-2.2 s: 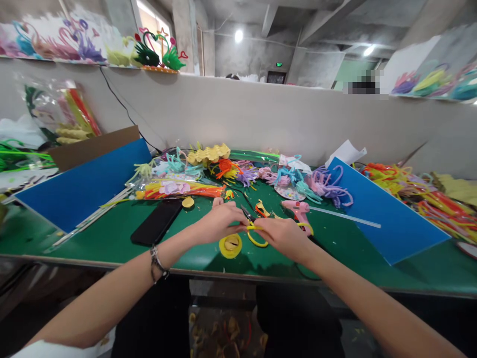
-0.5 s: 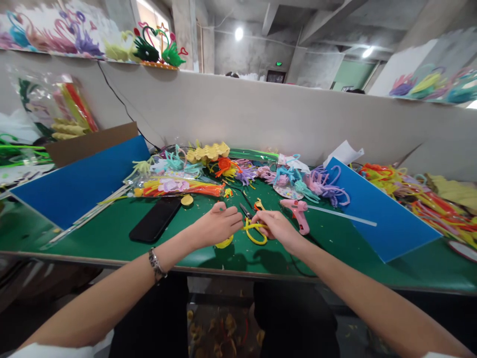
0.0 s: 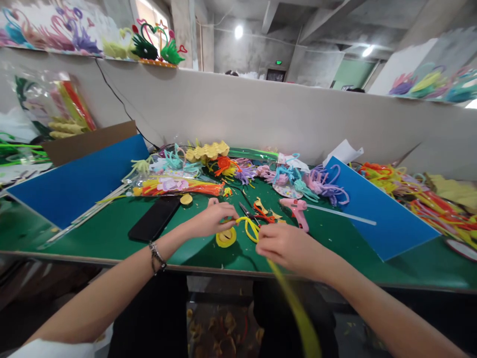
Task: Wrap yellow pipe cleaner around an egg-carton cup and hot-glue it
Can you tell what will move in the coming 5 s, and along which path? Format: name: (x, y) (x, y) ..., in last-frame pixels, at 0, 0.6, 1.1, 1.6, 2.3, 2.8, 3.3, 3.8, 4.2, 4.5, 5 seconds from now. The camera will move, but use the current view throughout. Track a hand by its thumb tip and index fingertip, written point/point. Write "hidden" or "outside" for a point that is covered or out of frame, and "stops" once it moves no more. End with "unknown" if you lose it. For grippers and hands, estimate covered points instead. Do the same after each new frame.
egg-carton cup wrapped in yellow pipe cleaner: (226, 237) (228, 243) (226, 241) (224, 239) (223, 243) (224, 244) (221, 241) (228, 237) (217, 247) (222, 234) (217, 250)
long yellow pipe cleaner: (285, 286) (302, 288) (299, 277) (297, 290) (243, 224) (302, 222) (299, 223) (246, 219) (242, 226) (298, 298) (317, 215)
left hand: (237, 223)/(234, 227) (239, 233)/(240, 237) (241, 233)/(236, 234) (239, 227)/(237, 232) (238, 228)/(237, 230) (239, 227)/(238, 230) (242, 225)/(240, 227) (243, 219)/(241, 224) (237, 227)/(235, 231) (239, 219)/(235, 226) (239, 229)/(236, 234)
right hand: (260, 247)/(263, 256) (250, 234)/(243, 230) (250, 229)/(244, 224) (247, 229)/(247, 238) (248, 226)/(249, 235) (249, 224)/(245, 227) (249, 224)/(246, 228) (249, 220)/(246, 223) (251, 228)/(250, 234) (244, 219)/(244, 236) (247, 228)/(245, 232)

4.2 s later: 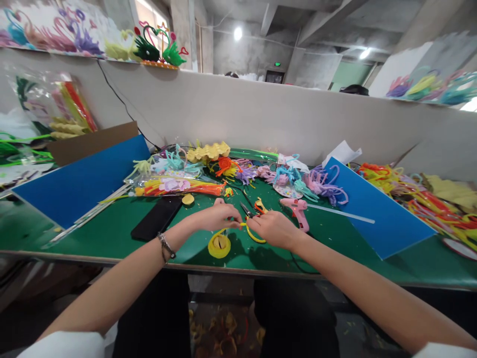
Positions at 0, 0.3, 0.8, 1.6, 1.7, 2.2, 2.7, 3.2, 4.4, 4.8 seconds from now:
egg-carton cup wrapped in yellow pipe cleaner: (219, 246) (224, 233) (219, 248) (222, 257) (221, 253) (222, 243) (227, 238) (227, 209) (226, 225) (221, 221)
long yellow pipe cleaner: (244, 225) (299, 294) (317, 214) (296, 223) (295, 224) (296, 293) (286, 275) (274, 244) (281, 272) (277, 252)
left hand: (239, 226)/(237, 229) (240, 218)/(236, 225) (241, 227)/(237, 233) (241, 231)/(236, 233) (242, 232)/(237, 234) (245, 229)/(238, 235) (223, 250)/(227, 221) (229, 219)/(233, 200) (226, 225)/(235, 210) (220, 219)/(229, 214)
right hand: (253, 227)/(251, 232) (246, 218)/(246, 234) (248, 226)/(246, 230) (254, 228)/(250, 234) (255, 231)/(252, 237) (247, 227)/(251, 247) (250, 230)/(252, 243) (245, 211)/(243, 195) (244, 225)/(240, 230) (247, 227)/(247, 232)

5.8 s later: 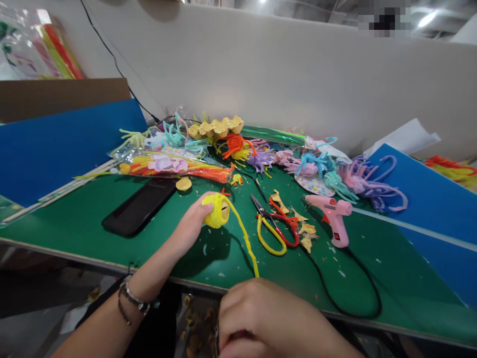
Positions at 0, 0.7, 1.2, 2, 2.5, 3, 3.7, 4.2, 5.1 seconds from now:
egg-carton cup wrapped in yellow pipe cleaner: (215, 210) (219, 219) (216, 214) (228, 227) (224, 219) (216, 208) (224, 208) (239, 215) (215, 202)
long yellow pipe cleaner: (252, 257) (274, 238) (258, 268) (269, 292) (269, 277) (263, 261) (259, 234) (298, 266) (302, 260)
left hand: (214, 204)/(222, 197) (217, 214)/(228, 203) (215, 208)/(226, 195) (227, 217)/(238, 212) (221, 206)/(236, 205) (210, 197)/(225, 196) (219, 201)/(227, 198) (234, 214)/(242, 204) (206, 189)/(223, 194)
right hand: outside (232, 252)/(227, 268) outside (251, 225)/(242, 224) (252, 227)/(250, 236) outside (227, 259)/(226, 262) (224, 242)/(224, 247) (212, 290)/(204, 285)

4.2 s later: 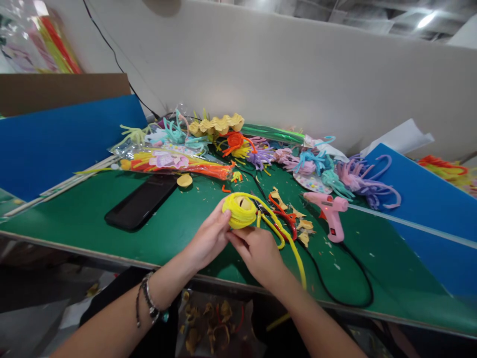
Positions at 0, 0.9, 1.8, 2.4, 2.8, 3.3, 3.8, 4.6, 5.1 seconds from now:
egg-carton cup wrapped in yellow pipe cleaner: (240, 210) (217, 197) (222, 203) (216, 200) (220, 203) (230, 211) (237, 221) (235, 221) (233, 219)
long yellow pipe cleaner: (297, 257) (300, 252) (312, 296) (293, 267) (294, 265) (298, 269) (301, 269) (299, 270) (298, 272)
pink hot glue gun: (329, 208) (329, 208) (329, 208) (329, 208) (329, 207) (367, 197) (310, 212) stops
left hand: (236, 208)/(243, 199) (208, 184)/(225, 189) (218, 197)/(227, 190) (211, 194)/(218, 191) (214, 197)/(223, 189) (224, 215)/(234, 193) (230, 229)/(241, 199) (231, 229)/(241, 200) (228, 227)/(237, 196)
right hand: (225, 236)/(225, 241) (215, 279)/(207, 275) (276, 219)/(258, 231) (328, 232)/(336, 247) (325, 218)/(333, 216) (332, 209)/(340, 218) (296, 227)/(309, 238) (305, 229)/(312, 237) (307, 232)/(312, 239)

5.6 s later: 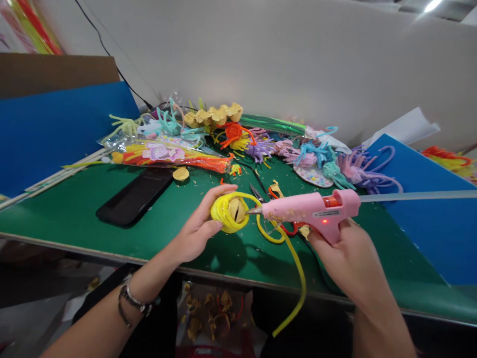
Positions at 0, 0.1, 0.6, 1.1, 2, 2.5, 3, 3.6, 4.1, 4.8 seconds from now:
egg-carton cup wrapped in yellow pipe cleaner: (230, 212) (229, 211) (229, 211) (228, 211) (230, 215) (225, 209) (226, 208) (234, 226) (238, 229) (243, 232)
long yellow pipe cleaner: (300, 268) (299, 268) (298, 268) (298, 268) (296, 267) (287, 269) (288, 269) (294, 284) (265, 228) (284, 239)
pink hot glue gun: (319, 210) (319, 212) (313, 213) (314, 212) (335, 204) (366, 201) (351, 209) stops
left hand: (225, 221)/(235, 189) (225, 221)/(234, 189) (225, 220)/(233, 189) (220, 220)/(233, 188) (223, 217)/(230, 183) (218, 211)/(226, 182) (218, 219)/(231, 185) (224, 235)/(248, 209) (231, 245)/(239, 211) (232, 247)/(255, 215)
right hand: (311, 228)/(313, 233) (307, 227)/(314, 235) (306, 232)/(315, 243) (309, 231)/(316, 243) (302, 216)/(322, 229) (349, 210)/(352, 207) unknown

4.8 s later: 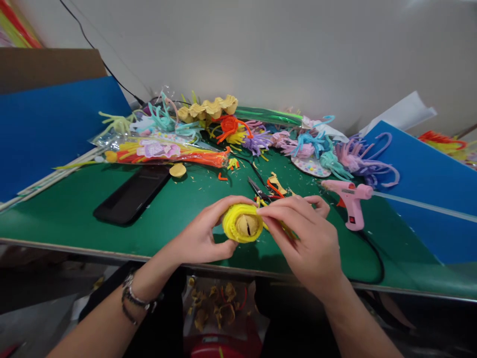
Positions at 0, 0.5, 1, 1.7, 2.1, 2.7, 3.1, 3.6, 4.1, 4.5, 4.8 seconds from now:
egg-carton cup wrapped in yellow pipe cleaner: (243, 224) (241, 227) (240, 231) (238, 224) (239, 227) (239, 226) (237, 220) (242, 224) (245, 239) (244, 232) (242, 226)
long yellow pipe cleaner: (283, 229) (271, 230) (268, 232) (276, 229) (274, 231) (272, 228) (300, 284) (302, 285) (305, 283) stops
left hand: (232, 240)/(254, 206) (240, 233)/(238, 217) (238, 233)/(237, 219) (233, 225)/(232, 208) (233, 228)/(248, 206) (232, 226)/(243, 207) (229, 221)/(242, 202) (234, 220)/(251, 206) (239, 223)/(263, 220) (240, 227)/(253, 216) (239, 222)/(251, 211)
right hand: (264, 213)/(255, 217) (255, 220)/(249, 226) (247, 225)/(242, 231) (255, 221)/(252, 226) (256, 218)/(250, 224) (256, 219)/(251, 220) (258, 217)/(254, 221) (261, 214)/(254, 220) (260, 223)/(251, 227) (257, 224)/(252, 224) (261, 222)/(256, 224)

